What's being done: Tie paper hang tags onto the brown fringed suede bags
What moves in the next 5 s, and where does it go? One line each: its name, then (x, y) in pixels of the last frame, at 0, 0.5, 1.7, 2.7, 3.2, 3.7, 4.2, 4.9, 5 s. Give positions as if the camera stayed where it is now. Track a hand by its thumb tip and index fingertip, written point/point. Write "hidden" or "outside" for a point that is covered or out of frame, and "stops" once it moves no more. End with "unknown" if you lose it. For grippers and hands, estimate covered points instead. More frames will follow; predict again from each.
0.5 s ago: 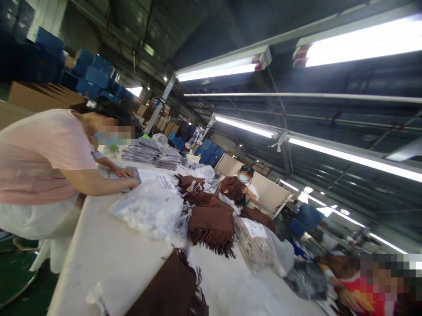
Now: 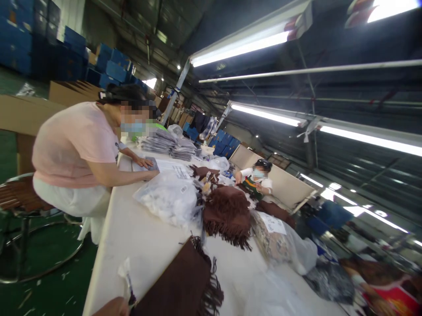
brown fringed suede bag: (179, 285) (173, 306) (170, 303) (163, 304) outside (152, 315) (146, 301) stops

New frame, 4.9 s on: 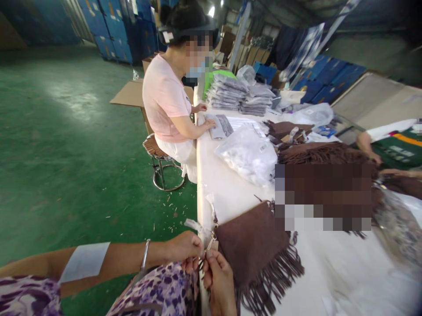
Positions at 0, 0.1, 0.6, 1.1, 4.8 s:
brown paper hang tag: (212, 248) (212, 248) (223, 247) hidden hidden
left hand: (205, 255)/(202, 260) (204, 252)/(202, 258) (205, 243)/(205, 252) (207, 246)/(216, 235) unknown
right hand: (210, 251)/(206, 259) (211, 253)/(207, 260) (218, 256)/(219, 256) (225, 254)/(224, 246) outside

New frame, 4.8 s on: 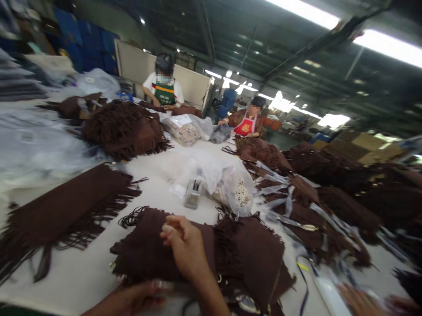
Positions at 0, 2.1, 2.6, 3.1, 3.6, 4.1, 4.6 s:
brown fringed suede bag: (162, 246) hidden hidden (137, 215) (140, 211) stops
brown paper hang tag: hidden hidden hidden (221, 210) (153, 249) (154, 260) (154, 264)
right hand: (180, 224)/(176, 220) (232, 197)/(229, 197) (246, 204)/(246, 209) (216, 221)/(215, 225) (165, 263)/(165, 261) (162, 248)/(161, 251) (158, 255)/(160, 256)

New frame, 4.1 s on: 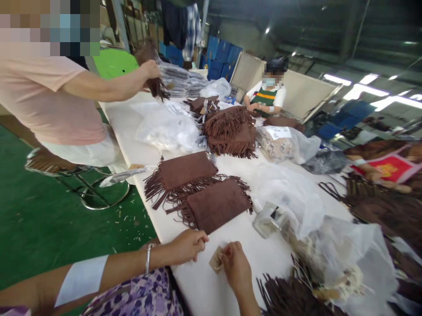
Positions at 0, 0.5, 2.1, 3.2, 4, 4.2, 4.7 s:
brown fringed suede bag: (216, 205) (216, 205) (218, 205) (204, 213) stops
left hand: (203, 247)/(208, 246) (209, 258)/(215, 244) (192, 240)/(193, 236) (161, 248)/(165, 252) (166, 242)/(162, 249) (167, 236)/(160, 243) (165, 220)/(168, 216)
right hand: (226, 255)/(224, 256) (225, 260)/(226, 262) (217, 249)/(215, 249) (180, 240)/(177, 245) (174, 245)/(171, 239) (176, 241)/(170, 241) (174, 231)/(172, 233)

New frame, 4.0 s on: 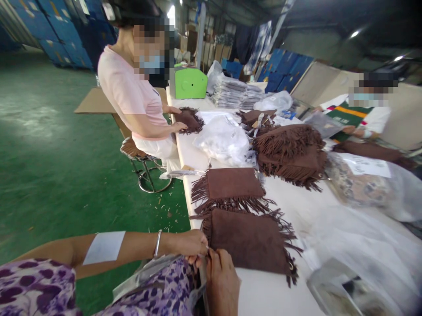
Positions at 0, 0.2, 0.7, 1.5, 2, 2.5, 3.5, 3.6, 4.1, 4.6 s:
left hand: (206, 255)/(202, 261) (209, 250)/(201, 254) (208, 231)/(211, 227) (200, 244)/(200, 248) unknown
right hand: (211, 261)/(209, 253) (214, 258)/(209, 256) (214, 246)/(211, 247) (221, 253)/(220, 249) (209, 247)/(203, 244) (208, 245)/(204, 246) (221, 255)/(221, 254) (220, 266)/(228, 262) (222, 272)/(227, 272) (215, 270)/(213, 265)

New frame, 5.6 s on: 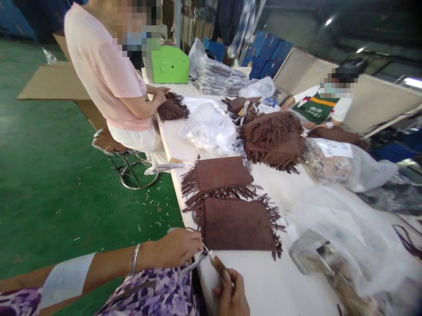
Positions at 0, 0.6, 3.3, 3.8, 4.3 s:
brown fringed suede bag: (237, 225) (237, 225) (237, 225) (236, 222) (236, 199)
brown paper hang tag: (219, 266) (224, 254) (163, 243) (180, 238) hidden
left hand: (197, 252)/(201, 255) (201, 246)/(201, 244) (156, 248)/(164, 247) (211, 219)/(215, 205) (208, 185)/(213, 185)
right hand: (230, 273)/(226, 273) (234, 261)/(230, 259) (229, 261)/(226, 254) unknown

